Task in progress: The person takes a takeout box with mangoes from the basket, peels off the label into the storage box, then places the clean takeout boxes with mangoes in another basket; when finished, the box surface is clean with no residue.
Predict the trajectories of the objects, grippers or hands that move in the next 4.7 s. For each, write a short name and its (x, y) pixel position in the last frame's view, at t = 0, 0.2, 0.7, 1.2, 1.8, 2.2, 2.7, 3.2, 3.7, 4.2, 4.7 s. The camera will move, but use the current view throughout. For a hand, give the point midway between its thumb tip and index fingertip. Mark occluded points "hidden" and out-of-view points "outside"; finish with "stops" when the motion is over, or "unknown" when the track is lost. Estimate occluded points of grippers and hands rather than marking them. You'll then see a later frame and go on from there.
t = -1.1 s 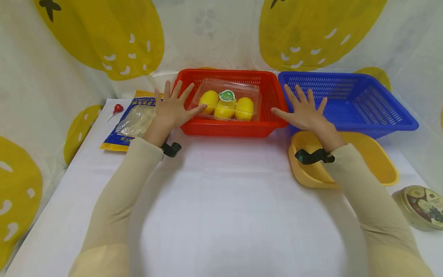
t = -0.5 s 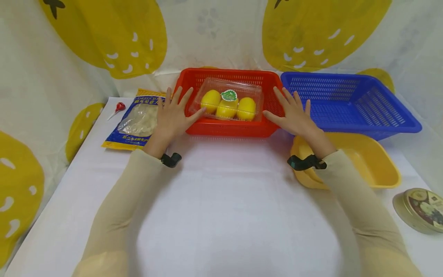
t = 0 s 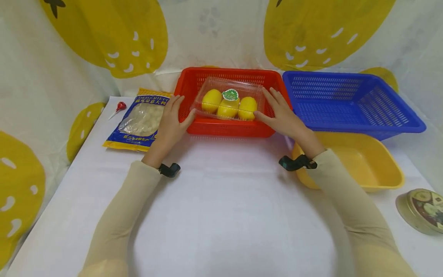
clear plastic takeout box of mangoes: (229, 100) (229, 100) (229, 100) (228, 100) (230, 100) (229, 100) (228, 100) (227, 94) (229, 89) (228, 85) (233, 85)
round green and white label: (230, 95) (230, 95) (230, 95) (230, 95) (232, 95) (231, 95) (229, 95) (231, 87) (233, 80) (233, 77) (239, 75)
right hand: (264, 99) (261, 96) (259, 93) (258, 96) (259, 98) (259, 97) (259, 98) (260, 91) (265, 86) (268, 83) (276, 83)

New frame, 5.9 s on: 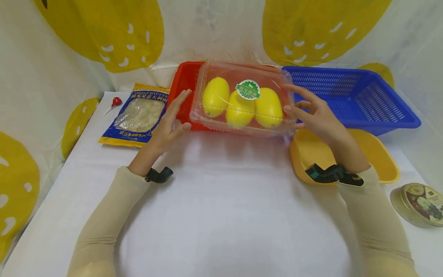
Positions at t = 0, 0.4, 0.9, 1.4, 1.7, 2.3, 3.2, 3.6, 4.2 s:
clear plastic takeout box of mangoes: (242, 100) (243, 109) (244, 124) (243, 144) (241, 160) (238, 165) stops
round green and white label: (248, 90) (245, 103) (246, 116) (244, 137) (240, 152) (238, 159) stops
left hand: (194, 105) (197, 115) (197, 121) (196, 131) (198, 142) (201, 145) (203, 145) (206, 144) (211, 148)
right hand: (290, 97) (291, 106) (294, 120) (290, 138) (286, 154) (281, 162) (282, 158) (277, 154) (253, 157)

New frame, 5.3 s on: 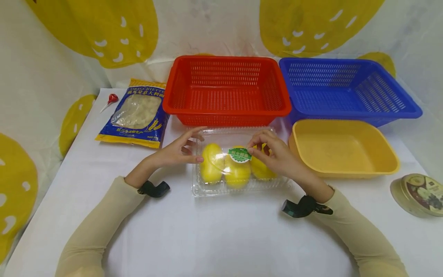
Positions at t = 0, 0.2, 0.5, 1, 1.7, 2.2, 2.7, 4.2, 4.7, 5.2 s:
round green and white label: (239, 155) (241, 155) (241, 155) (257, 141) (298, 139) (315, 142) (320, 148) (324, 149) stops
right hand: (255, 151) (255, 150) (258, 147) (269, 137) (312, 135) (329, 141) (334, 147) (336, 146) (346, 137) (359, 127)

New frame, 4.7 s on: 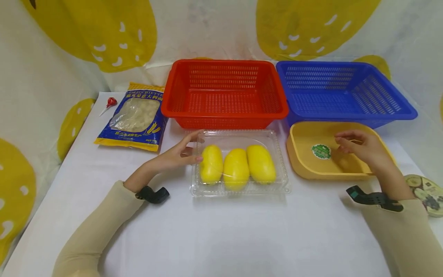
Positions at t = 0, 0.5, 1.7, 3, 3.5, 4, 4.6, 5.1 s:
clear plastic takeout box of mangoes: (239, 162) (239, 162) (243, 166) (260, 169) (271, 150) (283, 122) (301, 89) (311, 72)
left hand: (207, 143) (210, 141) (212, 147) (221, 142) (225, 125) (233, 101) (250, 77) (261, 66)
right hand: (343, 139) (355, 129) (380, 116) stops

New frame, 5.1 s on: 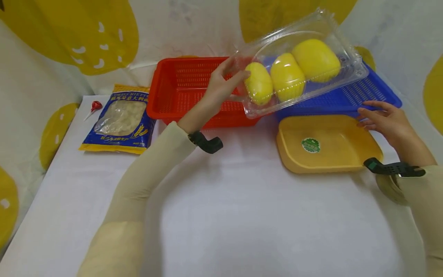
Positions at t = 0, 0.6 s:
clear plastic takeout box of mangoes: (296, 66) (306, 58)
left hand: (246, 61) (260, 55)

